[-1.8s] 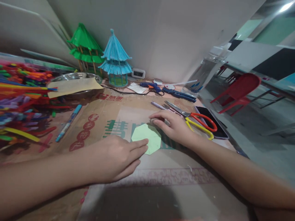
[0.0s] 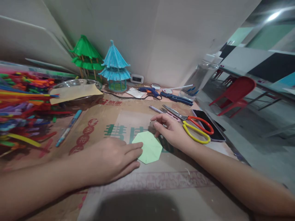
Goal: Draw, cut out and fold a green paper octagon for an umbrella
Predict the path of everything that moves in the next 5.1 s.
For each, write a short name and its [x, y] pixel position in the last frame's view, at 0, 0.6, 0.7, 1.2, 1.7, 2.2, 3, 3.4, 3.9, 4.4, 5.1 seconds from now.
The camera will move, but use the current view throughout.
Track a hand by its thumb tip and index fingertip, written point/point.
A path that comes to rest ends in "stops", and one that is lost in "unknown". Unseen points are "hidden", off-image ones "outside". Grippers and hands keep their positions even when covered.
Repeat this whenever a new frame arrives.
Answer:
small silver coin: [152, 124] [143, 142] [143, 142] [143, 142] [143, 139] [141, 137] [144, 142] [145, 142] [147, 134] [144, 142] [146, 137]
left hand: [139, 162]/[140, 153] [137, 164]/[143, 158] [138, 164]/[143, 159] [137, 166]/[141, 160] [137, 166]/[142, 159] stops
right hand: [153, 123]/[151, 122] [147, 140]/[146, 143] [146, 142]/[145, 144] [145, 140]/[145, 142] [144, 138]/[144, 139] [143, 136]/[145, 137] [145, 140]/[148, 140] [144, 139]/[148, 139] [148, 133]/[147, 132] [148, 142]/[147, 144] [148, 139]/[147, 140]

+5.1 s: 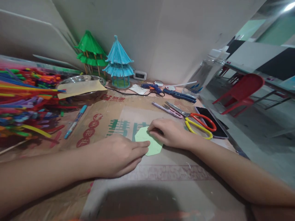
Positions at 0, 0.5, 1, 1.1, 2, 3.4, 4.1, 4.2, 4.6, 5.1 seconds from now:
light green paper octagon: [149, 141] [149, 141] [149, 141] [149, 141] [149, 141] [149, 140] [149, 139] [149, 140] [149, 140] [146, 131]
small silver coin: [148, 132] [148, 129] [152, 126] [151, 127] [152, 122] [148, 124] [148, 123] [151, 121] [152, 120] [151, 123]
right hand: [150, 134]/[150, 136] [149, 124]/[146, 122] [152, 124]/[152, 122] [152, 126]/[151, 127] [153, 121]/[151, 120] [152, 124]/[148, 126] [152, 123]/[149, 125] [153, 119]/[150, 119] [150, 120]/[150, 117] [152, 123]/[150, 122]

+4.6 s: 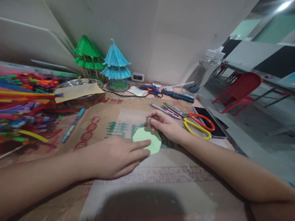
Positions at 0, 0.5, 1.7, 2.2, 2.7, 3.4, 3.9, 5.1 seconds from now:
light green paper octagon: [147, 141] [144, 132] [143, 128] stops
small silver coin: [149, 121] [149, 124] [142, 126] [141, 125] [143, 126] [138, 118] [139, 120] hidden
left hand: [137, 162]/[146, 157] [141, 159]/[139, 154] [138, 148]/[143, 140] [138, 148]/[144, 140] [138, 148]/[144, 140] [137, 148]/[144, 139] [137, 148]/[144, 139] [139, 154]/[146, 144]
right hand: [147, 122]/[148, 118] [150, 124]/[148, 123] [145, 124]/[142, 126] [144, 124]/[142, 125] [145, 124]/[143, 124] [141, 116]/[139, 117] [141, 119]/[138, 120] [142, 117]/[140, 117]

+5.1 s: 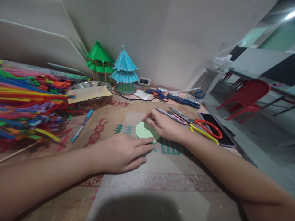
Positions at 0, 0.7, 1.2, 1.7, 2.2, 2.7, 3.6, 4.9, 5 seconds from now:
light green paper octagon: [147, 131] [148, 142] stops
small silver coin: hidden [149, 122] [148, 126] [148, 127] [149, 126] [148, 127] [149, 120] [143, 131] [145, 136]
left hand: [146, 159]/[152, 148] [145, 153]/[147, 147] [144, 153]/[144, 149] [143, 153]/[142, 150] [143, 153]/[142, 150] [143, 153]/[143, 149] [139, 157]/[146, 153] [138, 156]/[148, 152] [138, 156]/[148, 151]
right hand: [148, 121]/[146, 120] [150, 122]/[150, 122] [149, 126]/[149, 126] [150, 127]/[148, 127] [150, 127]/[149, 127] [149, 127]/[148, 127] [149, 120]/[150, 119] [144, 132]/[145, 131] [145, 136]/[146, 135]

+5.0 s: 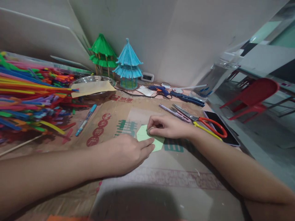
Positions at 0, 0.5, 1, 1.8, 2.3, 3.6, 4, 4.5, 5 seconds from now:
light green paper octagon: [151, 138] [150, 137] [151, 137] [150, 137] [150, 137] [146, 129] [147, 129] [146, 124] [147, 123]
small silver coin: [148, 132] [144, 128] [146, 129] [145, 128] [151, 115] [153, 114] [152, 115] [153, 113] [154, 107]
left hand: [141, 152]/[151, 147] [140, 151]/[151, 147] [141, 152]/[151, 147] [142, 152]/[151, 147] [144, 152]/[152, 148] [142, 138]/[144, 134] [145, 143]/[143, 137] [147, 140]/[141, 132] [144, 134]/[140, 130]
right hand: [148, 132]/[149, 131] [145, 128]/[145, 126] [146, 130]/[148, 128] [145, 127]/[148, 125] [150, 114]/[154, 113] [152, 114]/[155, 112] [151, 115]/[155, 112] [155, 112]/[155, 112] [156, 106]/[157, 107]

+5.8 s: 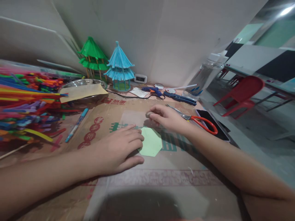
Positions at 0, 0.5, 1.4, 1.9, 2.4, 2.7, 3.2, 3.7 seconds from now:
small silver coin: [148, 115] [153, 127] stops
left hand: [143, 161]/[140, 152] [143, 160]/[152, 147] stops
right hand: [148, 115]/[147, 116] [155, 128]/[153, 128] stops

